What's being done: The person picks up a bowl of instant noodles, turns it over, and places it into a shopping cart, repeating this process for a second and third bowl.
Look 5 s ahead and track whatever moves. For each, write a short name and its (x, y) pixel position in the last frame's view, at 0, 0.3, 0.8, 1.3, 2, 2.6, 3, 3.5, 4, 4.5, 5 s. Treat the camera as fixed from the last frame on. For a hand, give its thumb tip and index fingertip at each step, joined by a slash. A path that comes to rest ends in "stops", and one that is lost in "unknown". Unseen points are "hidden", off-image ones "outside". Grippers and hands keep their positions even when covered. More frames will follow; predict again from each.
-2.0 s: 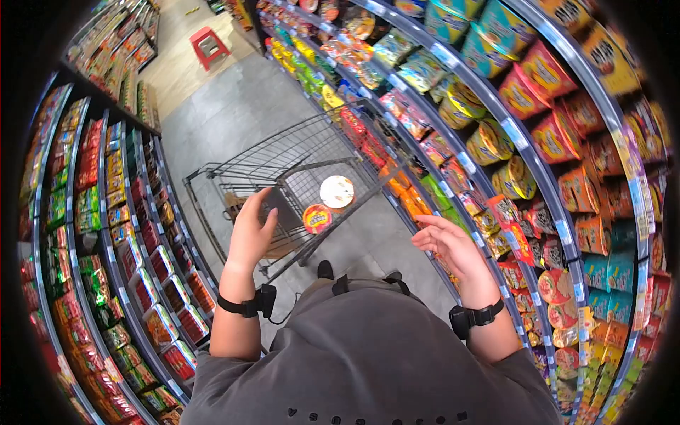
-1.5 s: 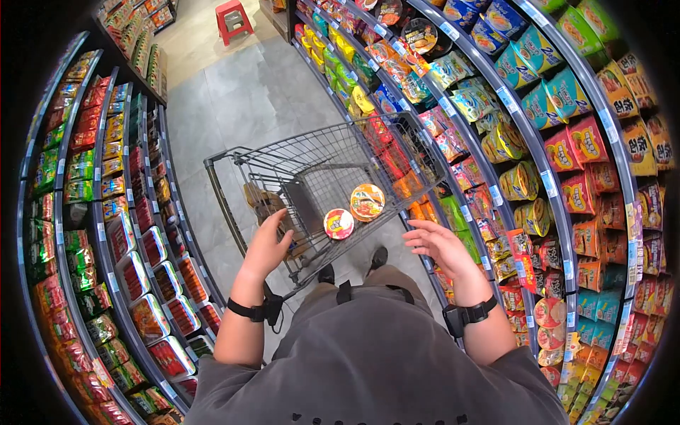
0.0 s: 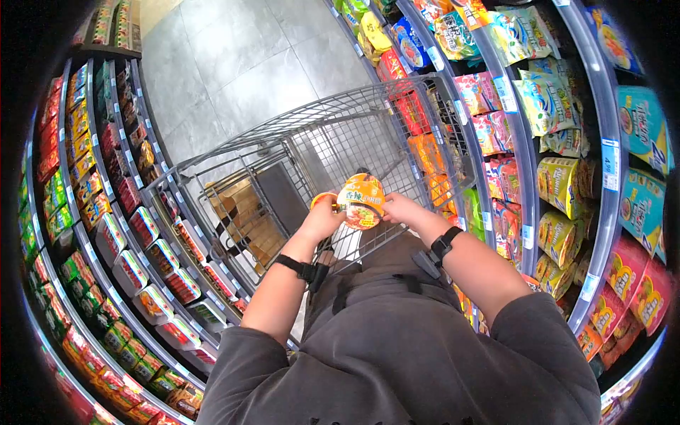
orange instant noodle bowl: (361, 201) (345, 221) (362, 322) (444, 373) (532, 398) (569, 403) (579, 389) (580, 381) (586, 379) stops
left hand: (343, 214)/(337, 199) (324, 241)/(316, 213) (336, 369)/(336, 338) (424, 401)/(459, 370) (513, 411)/(546, 403) (551, 409)/(578, 398) (570, 393)/(594, 381) (577, 380)/(592, 370) (566, 385)/(588, 386) (526, 398)/(547, 395) (432, 420)/(456, 424)
right hand: (379, 207)/(381, 202) (371, 219)/(373, 207) (417, 329)/(400, 321) (468, 398)/(454, 384) (509, 418)/(527, 403) outside/(559, 414) (555, 413)/(574, 397) (560, 403)/(578, 387) (540, 409)/(552, 398) (515, 396)/(520, 388) (497, 392)/(498, 382)

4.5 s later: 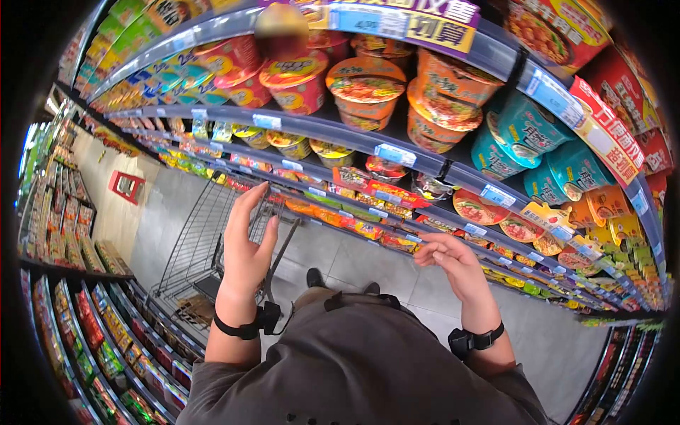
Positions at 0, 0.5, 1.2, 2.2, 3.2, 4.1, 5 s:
orange instant noodle bowl: (250, 255) (250, 255) (250, 255) (249, 255) (212, 257) (188, 298) (355, 216)
left hand: (270, 221)/(265, 186) (173, 284)/(159, 263) (175, 328)/(165, 317) (239, 268)/(241, 267) (194, 270)/(192, 262) (177, 311)/(161, 280) (330, 259)/(304, 198)
right hand: (436, 253)/(422, 238) (302, 263)/(292, 253) (194, 290)/(197, 289) (242, 243)/(250, 243) (214, 247)/(219, 246) (197, 286)/(204, 293) (398, 278)/(395, 225)

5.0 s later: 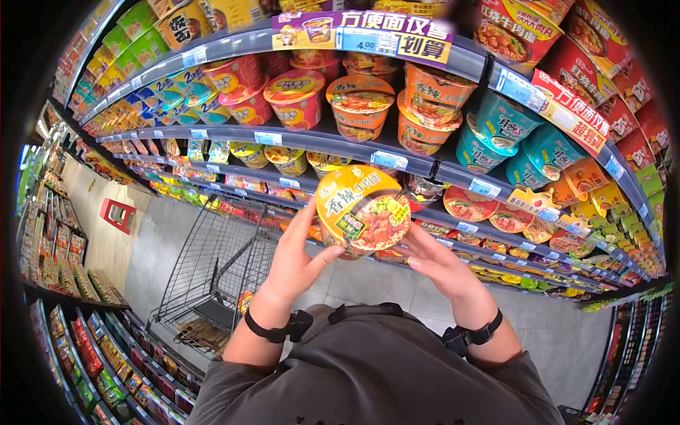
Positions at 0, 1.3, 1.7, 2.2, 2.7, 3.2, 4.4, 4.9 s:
orange instant noodle bowl: (362, 210) (356, 88) (359, 89) (359, 76) stops
left hand: (343, 251)/(317, 196) (342, 98)/(334, 68) (344, 97)/(335, 68) (283, 163)/(275, 130) (223, 282)/(211, 264) (174, 338)/(173, 340) (176, 344)/(179, 349) (222, 308)/(224, 312)
right hand: (408, 261)/(398, 217) (389, 114)/(395, 79) (396, 130)/(395, 95) (438, 218)/(429, 213) (397, 257)/(399, 266) (289, 278)/(298, 287) (194, 290)/(200, 295) (227, 281)/(229, 285)

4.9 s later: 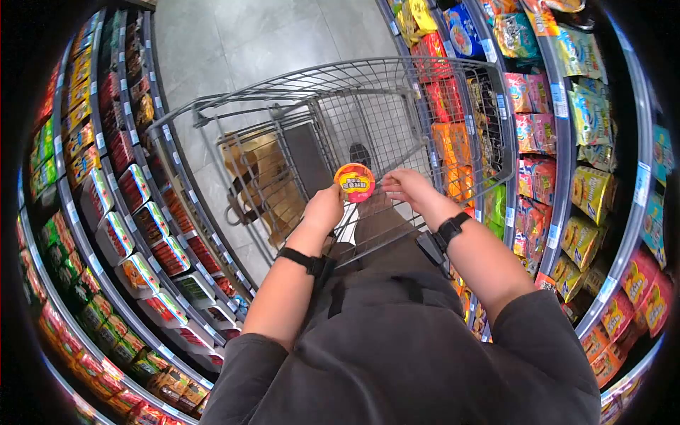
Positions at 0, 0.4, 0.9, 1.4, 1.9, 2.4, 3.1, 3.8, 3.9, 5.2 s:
pink instant noodle bowl: (354, 183) (354, 181) (361, 179) (362, 200) (376, 356) (448, 413) (544, 393) (606, 384) (616, 375) (628, 344)
left hand: (343, 195)/(338, 196) (352, 193)/(344, 192) (358, 189)/(349, 187) (341, 219)/(334, 199) (350, 386)/(354, 381) outside/(463, 407) (516, 400)/(555, 388) (582, 382)/(611, 380) (596, 371)/(625, 367) (617, 339)/(643, 336)
right hand: (389, 173)/(384, 177) (368, 179)/(365, 176) (374, 178)/(376, 178) (376, 193)/(383, 190) (425, 335)/(409, 340) (475, 419)/(463, 398) (514, 414)/(536, 388) (564, 410)/(592, 387) (577, 405)/(602, 380) (580, 389)/(601, 366)

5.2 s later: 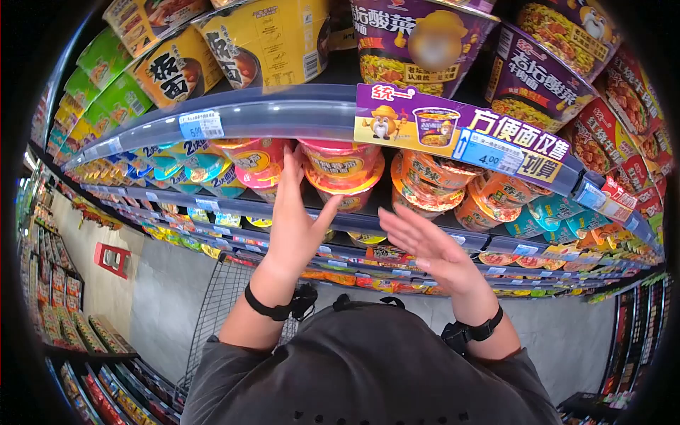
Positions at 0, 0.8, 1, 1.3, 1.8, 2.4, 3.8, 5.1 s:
wire shopping cart: (226, 303) (245, 346) (245, 357) (249, 367) (265, 385) (296, 397) (364, 390) (513, 329)
left hand: (332, 196)/(289, 146) (281, 387)/(266, 385) (287, 393)/(271, 384) (296, 396)/(278, 386) (320, 400)/(297, 389) (353, 412)/(329, 400) (397, 410)/(374, 401) (552, 237)/(553, 196)
right hand: (418, 266)/(398, 207) (456, 351)/(436, 340) (459, 370)/(439, 359) (467, 399)/(451, 386) outside outside (581, 384)/(576, 377) (579, 263)/(583, 218)

